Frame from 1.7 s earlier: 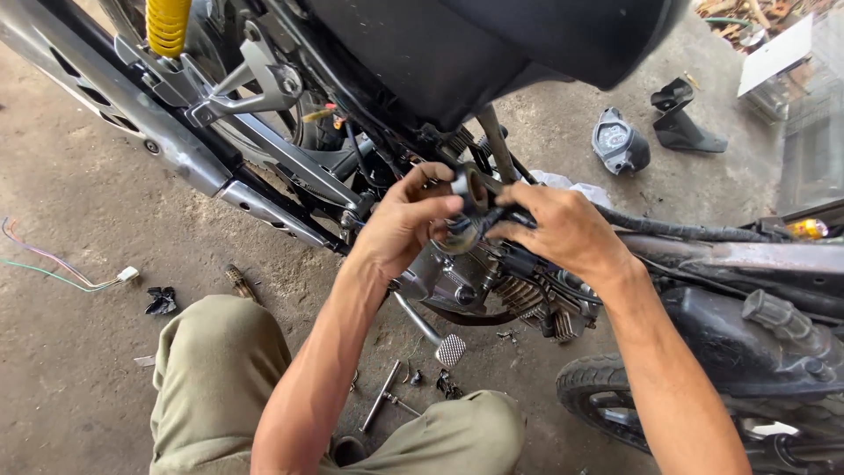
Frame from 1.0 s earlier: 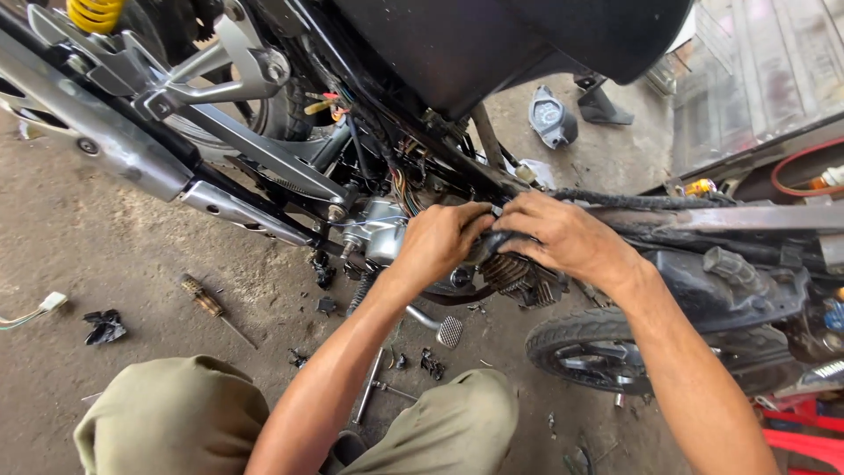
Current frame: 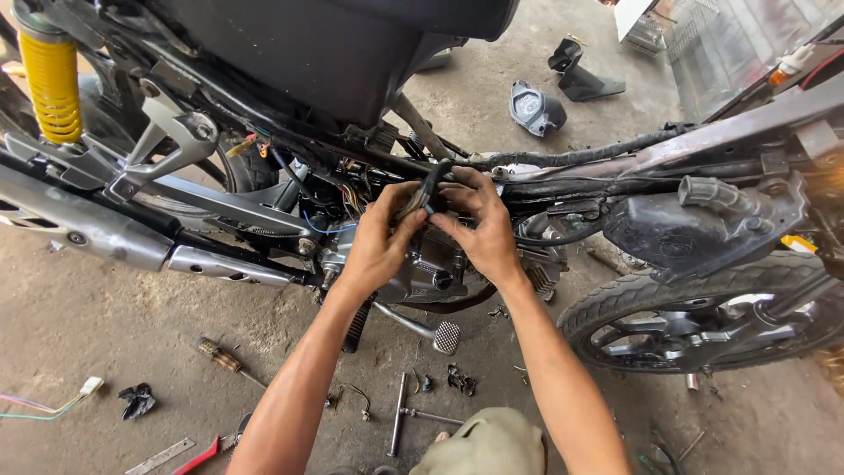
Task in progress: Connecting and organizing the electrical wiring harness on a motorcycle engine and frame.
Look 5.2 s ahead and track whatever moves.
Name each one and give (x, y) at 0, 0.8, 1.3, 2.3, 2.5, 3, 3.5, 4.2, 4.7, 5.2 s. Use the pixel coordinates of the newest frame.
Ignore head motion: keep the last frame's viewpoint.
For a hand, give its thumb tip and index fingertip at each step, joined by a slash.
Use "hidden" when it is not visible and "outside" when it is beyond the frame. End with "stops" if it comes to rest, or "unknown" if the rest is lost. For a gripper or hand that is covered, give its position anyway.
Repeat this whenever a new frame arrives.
roll of black electrical tape: (437, 198) (437, 210) (441, 224) (449, 250) (432, 233) hidden hidden (415, 256) (410, 280) (382, 223)
multicolored wiring harness wrapped in black tape: (426, 193) (417, 203) (366, 219) (429, 216) (426, 219) (357, 215) (408, 219) (406, 224) (421, 250) (419, 245)
left hand: (428, 212)/(425, 185) (417, 221)/(411, 206) (428, 234)/(424, 225) (421, 234)/(408, 233) (418, 242)/(407, 245) (422, 234)/(407, 215) (414, 232)/(403, 195) (437, 243)/(407, 252) (414, 290)/(394, 292) (387, 229)/(373, 207)
right hand: (428, 223)/(452, 173) (431, 230)/(432, 196) (355, 205)/(376, 187) (447, 274)/(447, 257) (431, 250)/(436, 228) (360, 209)/(367, 182) (423, 220)/(400, 203) (414, 231)/(410, 213) (430, 249)/(425, 239) (419, 258)/(420, 238)

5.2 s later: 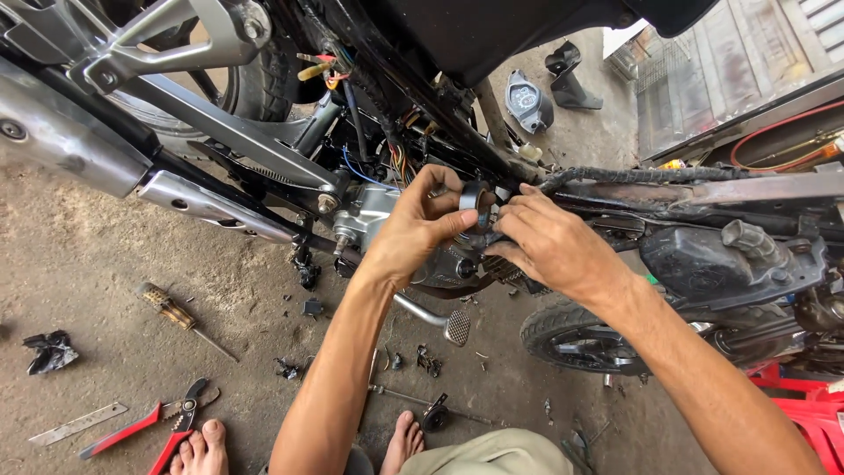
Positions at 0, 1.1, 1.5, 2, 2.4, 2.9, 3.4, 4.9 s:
roll of black electrical tape: (476, 206) (507, 270) (496, 191) (479, 249) (468, 265) (486, 204) (490, 204) hidden
multicolored wiring harness wrapped in black tape: (493, 235) (491, 237) (497, 235) (491, 218) (487, 236) (480, 240) (470, 233) (490, 188)
left hand: (486, 215)/(464, 183) (523, 284)/(501, 298) (503, 203)/(479, 184) (509, 253)/(466, 238) (476, 285)/(444, 274) (489, 216)/(482, 192) (494, 205)/(488, 211) (486, 204)/(482, 190)
right hand: (490, 249)/(496, 228) (509, 240)/(507, 225) (495, 244)/(505, 227) (501, 224)/(498, 202) (506, 238)/(503, 224) (486, 254)/(492, 237) (486, 250)/(471, 218) (510, 197)/(520, 142)

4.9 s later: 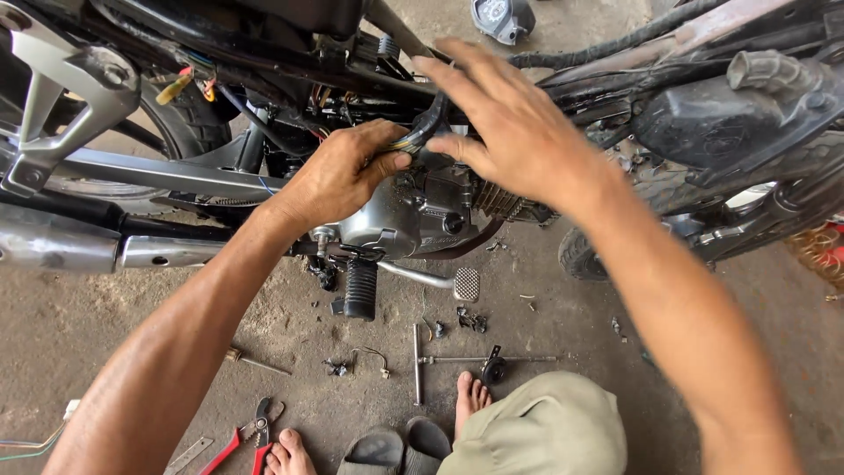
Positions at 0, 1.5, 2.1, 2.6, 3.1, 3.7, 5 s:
roll of black electrical tape: hidden (405, 145) (428, 196) (398, 234) (414, 154) (411, 203) (424, 164)
multicolored wiring harness wrapped in black tape: (414, 140) (426, 157) (423, 153) (424, 185) (411, 196) (396, 176) (417, 181)
left hand: (411, 160)/(412, 144) (413, 183)/(406, 149) (460, 188)/(410, 180) (403, 247)/(370, 247) (410, 157)/(397, 136) (386, 190)/(391, 153) (421, 145)/(418, 142)
right hand: (431, 142)/(423, 76) (432, 142)/(421, 126) (426, 161)/(429, 133) (433, 193)/(426, 174) (422, 203)/(412, 188) (409, 187)/(411, 165) (418, 209)/(412, 187)

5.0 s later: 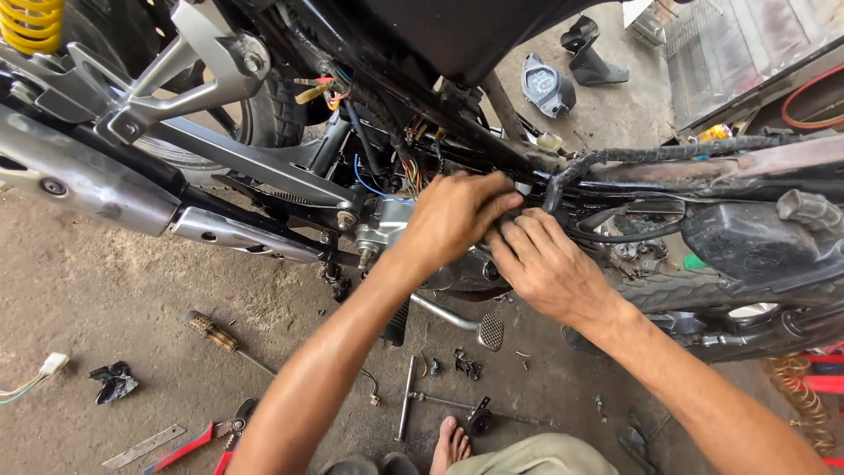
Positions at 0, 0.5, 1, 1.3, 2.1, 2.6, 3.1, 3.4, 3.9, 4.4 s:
roll of black electrical tape: (509, 214) (475, 240) (488, 235) (462, 240) (478, 227) (487, 219) (467, 227) (453, 242) (469, 210) (485, 176)
multicolored wiring harness wrapped in black tape: (498, 227) (483, 206) (491, 202) (495, 220) (458, 201) (479, 195) (475, 198) (476, 215) (493, 221) (465, 211)
left hand: (513, 197)/(507, 192) (480, 240)/(470, 214) (488, 251)/(469, 247) (472, 257)/(446, 226) (461, 221)/(466, 192) (461, 199)/(474, 178) (449, 244)/(437, 203) (455, 246)/(436, 213) (520, 178)/(489, 158) (448, 242)/(456, 227)
right hand: (493, 253)/(491, 231) (504, 215)/(502, 203) (504, 222)/(495, 194) (503, 236)/(502, 221) (483, 206)/(468, 186) (482, 206)/(481, 186) (474, 206)/(481, 191) (482, 220)/(486, 204) (483, 234)/(487, 225) (483, 210)/(479, 195)

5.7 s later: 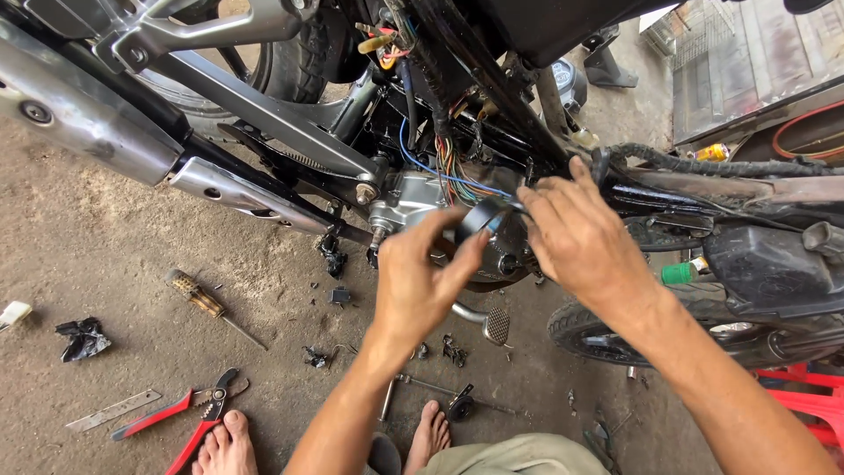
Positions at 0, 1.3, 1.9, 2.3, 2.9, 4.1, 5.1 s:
roll of black electrical tape: (483, 222) (497, 228) (479, 248) (531, 364) hidden hidden hidden
multicolored wiring harness wrapped in black tape: (512, 202) (499, 198) (498, 216) (505, 194) (496, 200) (501, 186) (483, 176)
left hand: (492, 239)/(477, 224) (494, 233)/(494, 232) (495, 221)/(497, 236) (545, 336)/(548, 325) (167, 414)/(160, 407) (455, 191)/(463, 188) (487, 140)/(483, 134)
right hand: (525, 220)/(522, 202) (513, 216)/(509, 186) (503, 228)/(503, 214) (507, 224)/(513, 227) (511, 210)/(511, 191) (534, 174)/(531, 164) (494, 150)/(488, 149)

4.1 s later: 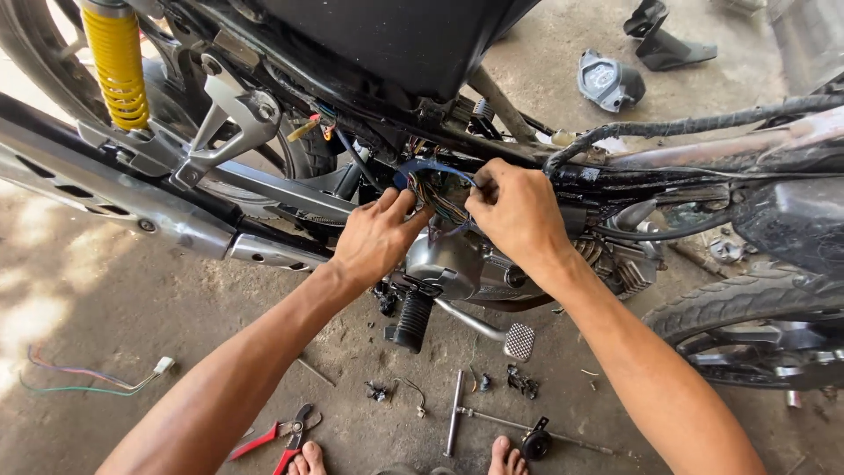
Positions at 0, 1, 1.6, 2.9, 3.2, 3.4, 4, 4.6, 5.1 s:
multicolored wiring harness wrapped in black tape: (455, 207) (442, 202) (441, 205) (437, 212) (441, 212) (443, 212) (451, 212) stops
short scrap wire with terminal: (415, 393) (415, 393) (415, 393) (415, 393) (415, 393) (415, 393) (422, 398) (391, 265) (411, 258)
left hand: (417, 221)/(425, 217) (437, 171)/(433, 167) (425, 163)/(425, 158) (388, 220)/(393, 229) (398, 241)/(402, 235) (381, 321)/(381, 323) (427, 379)/(426, 390) (386, 263)/(397, 270) (402, 256)/(419, 260)
right hand: (478, 190)/(477, 182) (444, 178)/(441, 178) (450, 169)/(448, 174) (419, 246)/(419, 221) (403, 240)/(399, 234) (403, 244)/(405, 234) (441, 236)/(441, 227) (449, 255)/(446, 239) (445, 257)/(441, 248)

